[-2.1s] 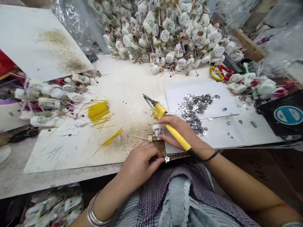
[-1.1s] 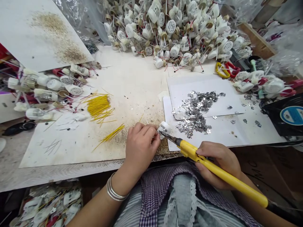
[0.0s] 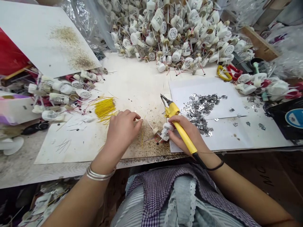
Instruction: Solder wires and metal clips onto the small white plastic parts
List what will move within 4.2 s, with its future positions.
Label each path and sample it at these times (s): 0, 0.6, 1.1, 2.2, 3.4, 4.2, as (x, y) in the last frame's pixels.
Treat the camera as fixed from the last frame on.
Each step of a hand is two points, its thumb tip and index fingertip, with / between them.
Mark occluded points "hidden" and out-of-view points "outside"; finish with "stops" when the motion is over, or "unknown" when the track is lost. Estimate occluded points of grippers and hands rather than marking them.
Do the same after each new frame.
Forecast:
yellow soldering iron: (179, 127) (188, 125) (182, 131) (209, 154) hidden (185, 135)
small white plastic part: (166, 131) (169, 127) (162, 127) (159, 129) (159, 129) (162, 121)
short yellow wire: hidden (141, 134) hidden hidden hidden (154, 133)
left hand: (142, 121)/(140, 121) (145, 130)/(144, 129) (158, 132)/(159, 133) (155, 135)/(156, 136) (155, 134)/(155, 137) (148, 138)/(150, 136)
right hand: (171, 132)/(168, 123) (175, 127)/(177, 118) (170, 134)/(170, 126) (200, 155)/(200, 148) unknown

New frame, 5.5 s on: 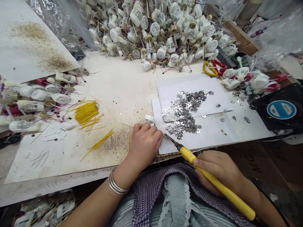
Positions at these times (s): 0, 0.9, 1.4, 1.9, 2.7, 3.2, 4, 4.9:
yellow soldering iron: (204, 170) (178, 134) (180, 132) (181, 132) (184, 131) (182, 132) (185, 134) (207, 160)
small white plastic part: (150, 120) (84, 170) hidden hidden hidden hidden hidden hidden
small white plastic part: hidden hidden hidden hidden hidden (135, 89) hidden (135, 120)
small white plastic part: hidden hidden hidden hidden hidden (130, 75) (126, 88) (126, 88)
left hand: (162, 134)/(159, 138) (65, 181)/(70, 181) outside unknown
right hand: (199, 170)/(194, 165) (176, 138)/(170, 134) (175, 135)/(170, 131) (176, 132)/(173, 129) (176, 128)/(175, 127) (174, 130)/(172, 129) (176, 134)/(175, 128) (200, 159)/(199, 150)

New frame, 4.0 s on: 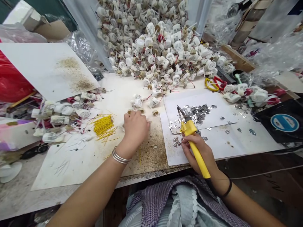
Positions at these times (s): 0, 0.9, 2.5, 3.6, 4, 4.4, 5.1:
yellow soldering iron: (193, 145) (216, 171) (210, 152) (202, 167) (208, 180) (210, 180) (168, 136)
small white plastic part: hidden (146, 131) (147, 132) (159, 144) stops
left hand: (150, 121)/(145, 124) (169, 142)/(168, 145) (170, 142)/(169, 144) (155, 150)/(156, 152) (158, 150)/(159, 153) (159, 150)/(160, 153) (147, 147)/(148, 145)
right hand: (184, 145)/(184, 140) (209, 170)/(207, 161) (205, 154)/(201, 145) (193, 167)/(189, 162) (202, 181)/(200, 172) (204, 180)/(200, 172) (163, 142)/(158, 136)

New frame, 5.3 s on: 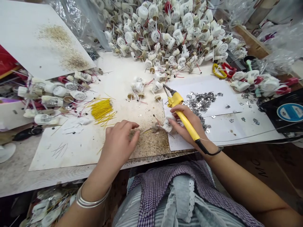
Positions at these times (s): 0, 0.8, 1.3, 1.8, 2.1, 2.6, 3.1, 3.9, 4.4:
yellow soldering iron: (183, 117) (182, 109) (165, 117) (171, 137) (172, 136) (176, 129) (181, 128) (202, 159) (195, 160)
small white plastic part: (168, 125) (165, 118) (156, 125) (156, 130) (155, 129) (158, 125) stops
left hand: (138, 131)/(138, 129) (147, 132)/(147, 133) (158, 139)/(159, 138) (153, 133)/(154, 134) (156, 134)/(155, 135) (156, 132)/(155, 134) (156, 132)/(155, 134) (152, 131)/(151, 134) (152, 130)/(151, 134)
right hand: (171, 121)/(171, 112) (169, 114)/(170, 102) (159, 120)/(154, 110) (164, 139)/(160, 133) (165, 138)/(161, 132) (167, 134)/(165, 124) (167, 131)/(170, 120) (195, 158)/(195, 149) (189, 159)/(184, 157)

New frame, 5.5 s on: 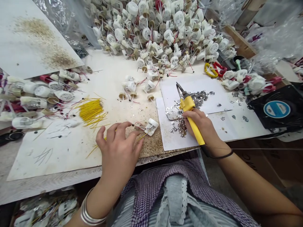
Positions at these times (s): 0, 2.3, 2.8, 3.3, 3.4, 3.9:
yellow soldering iron: (192, 120) (185, 134) (181, 131) (171, 130) (172, 129) (194, 130)
small white plastic part: (151, 127) (153, 119) hidden hidden hidden hidden
left hand: (140, 137)/(139, 136) (154, 132)/(157, 131) outside/(16, 190) (55, 176)/(57, 180) (79, 155)/(81, 152) (134, 108)/(134, 109)
right hand: (186, 121)/(181, 116) (181, 135)/(176, 130) (179, 133)/(172, 129) (166, 131)/(161, 126) (167, 130)/(163, 125) (186, 132)/(185, 126)

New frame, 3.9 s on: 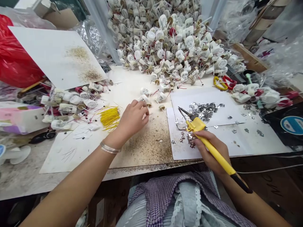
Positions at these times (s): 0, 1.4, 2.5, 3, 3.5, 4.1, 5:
yellow soldering iron: (205, 140) (224, 176) (168, 119) (176, 139) (204, 178) (203, 154) (184, 134)
small white plastic part: (144, 100) (149, 130) (152, 124) (164, 139) (165, 138) (165, 139) (169, 137)
small metal clip: hidden (174, 141) (161, 142) hidden hidden hidden hidden
left hand: (147, 116)/(148, 117) (171, 144)/(169, 147) (154, 147)/(156, 147) (157, 146)/(158, 148) (160, 142)/(160, 146) (161, 143)/(159, 146) (129, 138)/(129, 139)
right hand: (196, 141)/(195, 135) (215, 178)/(212, 166) (158, 126)/(157, 115) (171, 142)/(166, 136) (196, 178)/(193, 166) (191, 157)/(190, 147) (172, 140)/(176, 129)

